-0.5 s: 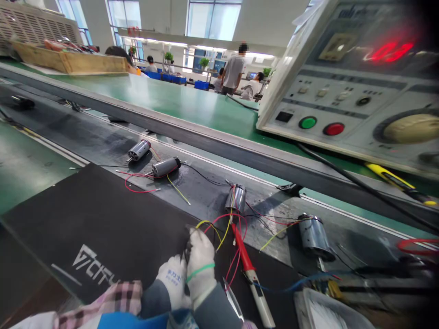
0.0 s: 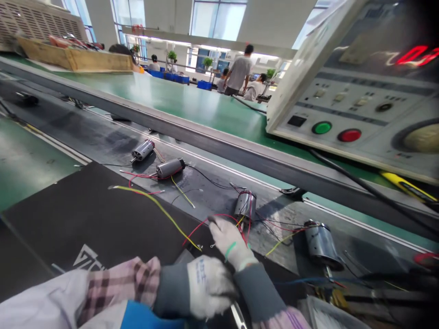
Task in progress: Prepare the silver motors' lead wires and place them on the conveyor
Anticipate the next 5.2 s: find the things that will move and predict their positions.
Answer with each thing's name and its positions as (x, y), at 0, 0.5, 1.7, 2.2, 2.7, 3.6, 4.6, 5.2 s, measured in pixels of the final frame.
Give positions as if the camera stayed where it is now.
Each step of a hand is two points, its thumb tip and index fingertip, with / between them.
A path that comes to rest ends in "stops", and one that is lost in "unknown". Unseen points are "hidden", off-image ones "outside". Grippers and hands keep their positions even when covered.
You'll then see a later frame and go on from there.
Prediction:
silver motor with lead wires: (183, 275) (174, 276) (180, 283) (185, 295) (180, 295) (198, 278) (203, 281) (203, 278)
white zip tie: hidden hidden hidden hidden (219, 328) (212, 263) (209, 266) (207, 265)
left hand: (227, 304)/(228, 305) (179, 242)/(174, 243) (192, 252)/(188, 254) (190, 254)/(192, 257) (197, 268)/(193, 260) (202, 251)/(209, 252) (207, 264)/(207, 260) (203, 253)/(203, 252)
right hand: (211, 222)/(205, 218) (199, 263)/(200, 240) unknown

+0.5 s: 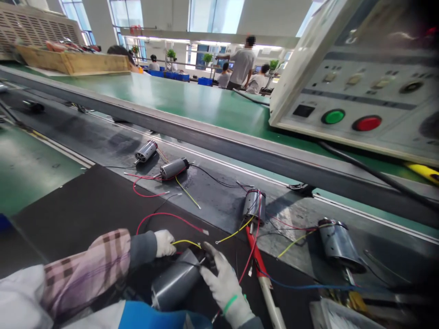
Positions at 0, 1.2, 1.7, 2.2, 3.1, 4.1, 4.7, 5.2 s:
silver motor with lead wires: (176, 281) (177, 281) (177, 288) (177, 288) (189, 284) (196, 286) (194, 284) (196, 289)
white zip tie: hidden hidden hidden outside (216, 265) (213, 268) (212, 267) (214, 270)
left hand: (183, 243)/(177, 244) (196, 253)/(192, 255) (194, 256)/(197, 258) (201, 270)/(197, 262) (206, 253)/(213, 253) (211, 265)/(212, 262) (207, 254)/(207, 253) (212, 264)/(211, 262)

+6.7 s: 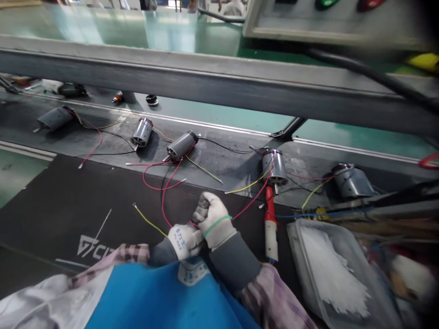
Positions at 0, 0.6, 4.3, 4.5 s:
silver motor with lead wires: (199, 239) (190, 249) (257, 160) (257, 160)
red and yellow scissors: (250, 265) (250, 266) (251, 237) (251, 237)
white zip tie: (200, 222) (208, 206) hidden hidden
left hand: (204, 246)/(201, 245) (202, 224)/(200, 222) unknown
right hand: (205, 196)/(210, 203) (264, 293)/(268, 259) (239, 274)/(227, 259) (248, 277)/(246, 250)

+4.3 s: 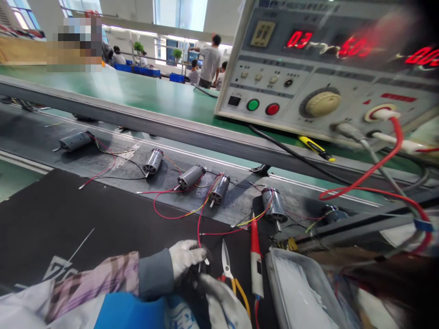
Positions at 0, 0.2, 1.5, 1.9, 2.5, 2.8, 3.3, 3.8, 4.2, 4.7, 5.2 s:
silver motor with lead wires: (191, 177) (191, 177) (203, 170) (204, 181) (162, 266) (175, 258) (166, 252) (159, 269) (165, 261) (164, 259) (165, 264)
black test clip with blue wire: (195, 277) (204, 282) hidden hidden hidden hidden hidden hidden hidden hidden hidden
right hand: (209, 290)/(200, 276) (218, 295)/(219, 270) (236, 220)/(232, 209) unknown

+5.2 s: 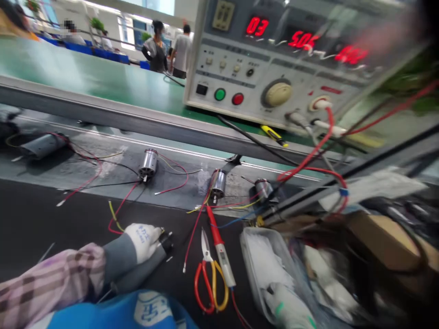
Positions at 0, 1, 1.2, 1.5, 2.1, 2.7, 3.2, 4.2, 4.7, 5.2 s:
silver motor with lead wires: (143, 265) (140, 273) (135, 271) (140, 262) (158, 247) (160, 250) (156, 247) (165, 241) (157, 245) (150, 269)
white zip tie: hidden hidden (204, 277) (172, 236) (176, 240) (178, 241) (174, 237) (181, 245) (185, 223) (161, 214)
left hand: (163, 239)/(158, 240) (167, 247)/(164, 241) (167, 244)/(162, 242) (167, 247)/(165, 239) (169, 232)/(173, 232) (174, 235)/(175, 234) (168, 243)/(169, 232) (172, 259)/(172, 260) (169, 260)/(170, 256) (165, 224)/(167, 228)

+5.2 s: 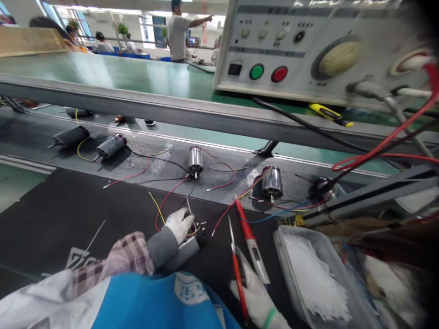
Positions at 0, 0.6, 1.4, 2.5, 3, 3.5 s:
silver motor with lead wires: (184, 251) (181, 255) (186, 236) (220, 182) stops
red and yellow scissors: (235, 254) (222, 261) (232, 262) stops
white zip tie: (189, 205) (203, 222) hidden hidden hidden hidden
black test clip with blue wire: hidden hidden hidden (187, 263) (205, 270) (211, 264)
left hand: (193, 215)/(194, 219) (200, 222)/(204, 220) (162, 263)/(170, 233) (184, 247)/(177, 251) (226, 239)/(212, 247) (217, 237)/(214, 243)
right hand: (232, 274)/(233, 244) (228, 278)/(221, 249) (188, 254)/(195, 268) (202, 265)/(195, 263) (216, 289)/(203, 282) (235, 275)/(238, 246)

